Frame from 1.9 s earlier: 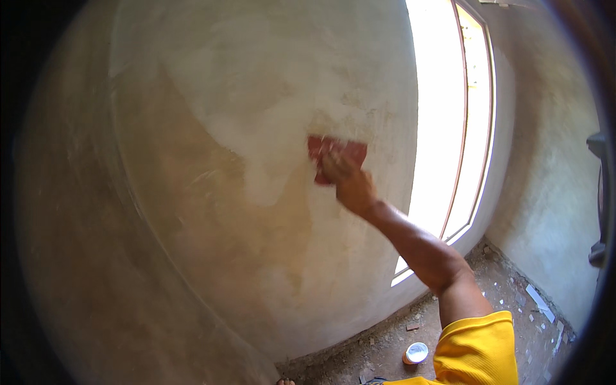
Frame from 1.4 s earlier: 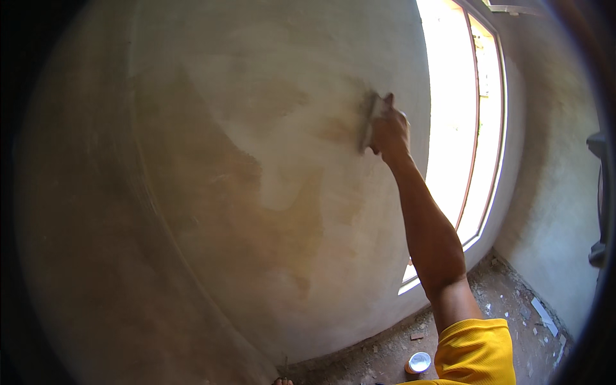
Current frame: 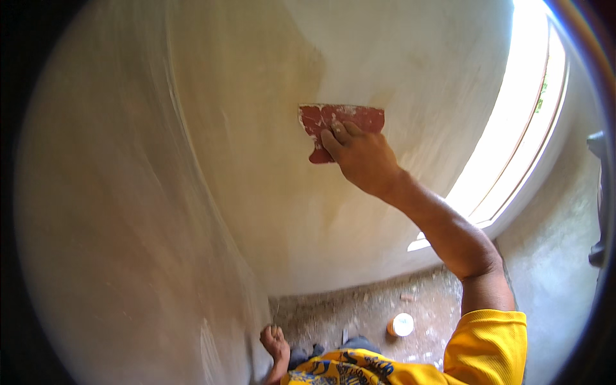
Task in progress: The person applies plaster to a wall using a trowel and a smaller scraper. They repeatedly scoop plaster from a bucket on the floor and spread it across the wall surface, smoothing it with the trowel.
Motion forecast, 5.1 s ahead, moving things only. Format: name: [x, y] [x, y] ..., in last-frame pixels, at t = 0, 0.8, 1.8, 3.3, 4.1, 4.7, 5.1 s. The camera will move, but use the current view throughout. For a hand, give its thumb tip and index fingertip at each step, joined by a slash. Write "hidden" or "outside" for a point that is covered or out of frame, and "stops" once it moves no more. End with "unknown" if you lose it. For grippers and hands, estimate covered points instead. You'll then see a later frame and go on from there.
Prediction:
wide red plastering trowel: [337, 126] [330, 296] [408, 253] [293, 294] [300, 269] [330, 223] [306, 244]
small metal scraper: hidden [280, 384] [278, 358] outside [284, 369] [276, 356] [283, 352]
left hand: [280, 330]/[271, 327] outside [280, 372]/[274, 367] outside [283, 380]/[277, 372] [276, 369]/[270, 362] [280, 367]/[273, 359]
right hand: [339, 146]/[327, 131] [331, 298]/[332, 297] [405, 261]/[405, 258] [294, 298]/[295, 295] [301, 274]/[304, 267] [322, 246]/[329, 228] [306, 260]/[305, 235]

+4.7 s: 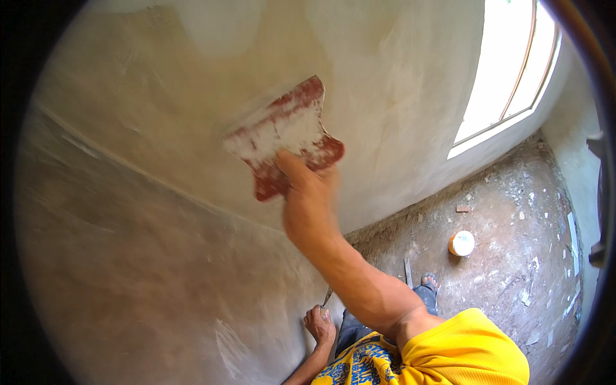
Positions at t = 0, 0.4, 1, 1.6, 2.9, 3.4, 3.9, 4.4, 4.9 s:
wide red plastering trowel: [285, 138] [293, 170] [284, 176] [398, 155] [432, 288] [436, 284] [437, 285] [440, 284] [448, 279]
small metal scraper: [326, 299] [332, 293] [329, 294] [325, 291] [462, 238] [456, 240] [455, 250] [454, 247] [454, 243]
left hand: [328, 314]/[320, 307] [332, 310]/[323, 303] [330, 310]/[323, 304] [330, 304]/[323, 299] [457, 240]/[457, 238] [453, 243]/[451, 240] [452, 251]/[452, 250] [451, 246]/[450, 243] [450, 244]/[448, 241]
right hand: [284, 166]/[289, 144] [301, 187]/[287, 161] [311, 186]/[297, 164] [393, 160]/[398, 147] [435, 291]/[431, 293] [439, 288]/[434, 289] [440, 288]/[436, 289] [444, 288]/[439, 288] [451, 285]/[449, 284]

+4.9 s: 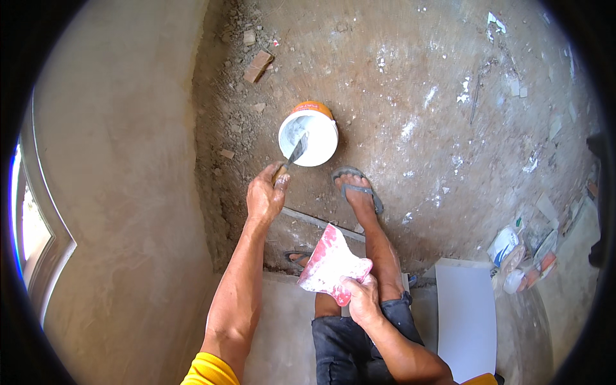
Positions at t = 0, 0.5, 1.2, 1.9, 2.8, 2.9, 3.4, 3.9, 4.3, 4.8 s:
wide red plastering trowel: [333, 266] [338, 254] [338, 251] [358, 216] [166, 332] [117, 384] outside [224, 303] [234, 279] [227, 270]
small metal scraper: [295, 155] [294, 143] [308, 127] [296, 169] [138, 343] [117, 368] [173, 310] [312, 321] [318, 318] [325, 317]
left hand: [286, 178]/[280, 165] [294, 155]/[289, 145] [307, 151]/[302, 137] [293, 182]/[292, 173] [157, 364]/[127, 324] [140, 384]/[106, 356] [195, 336]/[184, 322] [321, 335]/[313, 332] [326, 329]/[317, 326] [329, 329]/[324, 326]
right hand: [344, 278]/[341, 270] [349, 269]/[346, 261] [349, 266]/[346, 257] [373, 232]/[369, 219] [233, 367]/[142, 306] outside/[92, 359] outside [228, 305]/[224, 293] [240, 281]/[237, 277] [230, 267]/[229, 266]

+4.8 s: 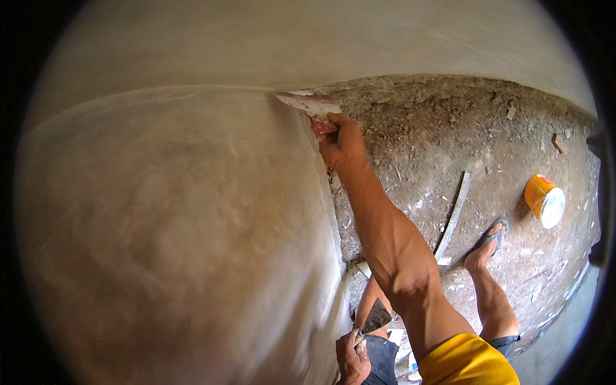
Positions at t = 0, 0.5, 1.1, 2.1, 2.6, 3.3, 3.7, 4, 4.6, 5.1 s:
wide red plastering trowel: [314, 109] [290, 93] [282, 106] [268, 110] [267, 111] [345, 87] [439, 97] [306, 121] [355, 95] [280, 107]
small metal scraper: [372, 321] [371, 321] [369, 328] [362, 335] [359, 336] [373, 327] [379, 322] [364, 330] [357, 326] [356, 332]
left hand: [365, 342]/[357, 332] [361, 342]/[356, 332] [363, 345]/[358, 334] [361, 346]/[358, 336] [362, 344]/[356, 335] [369, 345]/[361, 335] [372, 344]/[362, 335] [364, 343]/[354, 333] [352, 345]/[346, 336] [356, 345]/[347, 336]
right hand: [330, 114]/[327, 111] [315, 92]/[303, 91] [303, 111]/[297, 109] [290, 119]/[286, 116] [287, 116]/[283, 113] [367, 94]/[363, 88] [443, 110]/[433, 100] [325, 126]/[324, 122] [363, 102]/[356, 99] [298, 112]/[295, 108]

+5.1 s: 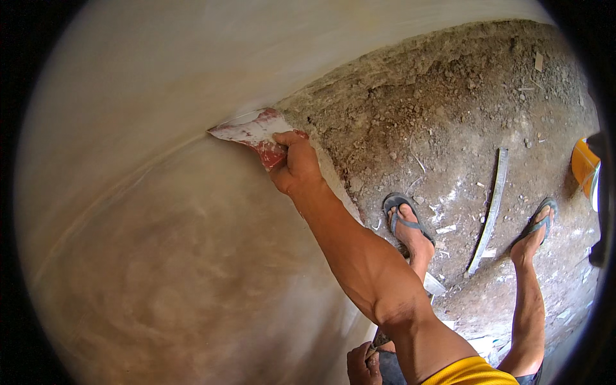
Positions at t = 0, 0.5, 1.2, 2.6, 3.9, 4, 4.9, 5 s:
wide red plastering trowel: [258, 133] [309, 103] [315, 116] [177, 109] [285, 139] [370, 117] [125, 281] [243, 219]
small metal scraper: [377, 341] [383, 336] [380, 333] [391, 303] hidden hidden [396, 302] hidden
left hand: [376, 354]/[368, 345] [376, 354]/[369, 345] [375, 351]/[368, 342] [371, 339]/[366, 328] [373, 344]/[366, 333] [374, 343]/[368, 333] [380, 337]/[373, 327] [380, 340]/[374, 329]
right hand: [278, 132]/[275, 128] [331, 104]/[324, 95] [341, 116]/[337, 107] [210, 213]/[232, 184] [292, 176]/[290, 153] [361, 145]/[360, 136] [148, 325]/[150, 319] [268, 223]/[262, 224]

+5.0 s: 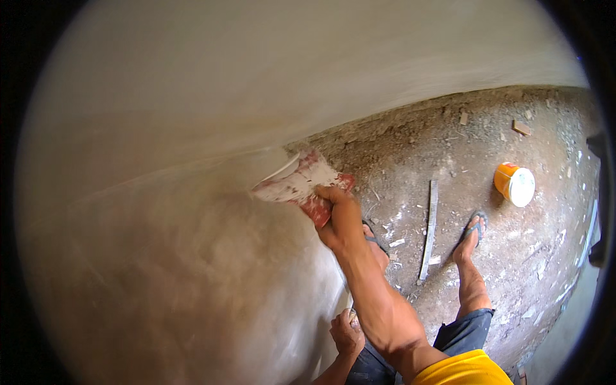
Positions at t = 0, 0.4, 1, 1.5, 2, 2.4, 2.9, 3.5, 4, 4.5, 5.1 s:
wide red plastering trowel: [304, 184] [267, 163] [318, 139] [445, 199] [491, 241] [512, 239] [515, 238] [517, 238] [525, 242] [518, 223] [537, 218]
small metal scraper: hidden hidden hidden [350, 296] [503, 202] [515, 184] [515, 189] [506, 188] [506, 198] [507, 196] [526, 199]
left hand: [356, 321]/[350, 312] [356, 327]/[351, 321] [356, 326]/[349, 316] [348, 315]/[339, 307] [494, 218]/[491, 205] [515, 187]/[511, 181] [513, 190]/[510, 185] [505, 192]/[499, 190] [504, 199]/[501, 205] [501, 207]/[503, 197] [520, 197]/[525, 189]
right hand: [316, 186]/[313, 186] [284, 164]/[283, 165] [329, 146]/[327, 140] [455, 216]/[453, 200] [493, 250]/[492, 244] [513, 248]/[510, 244] [517, 248]/[514, 243] [519, 248]/[515, 244] [528, 251]/[524, 247] [523, 234]/[519, 225] [541, 231]/[538, 216]

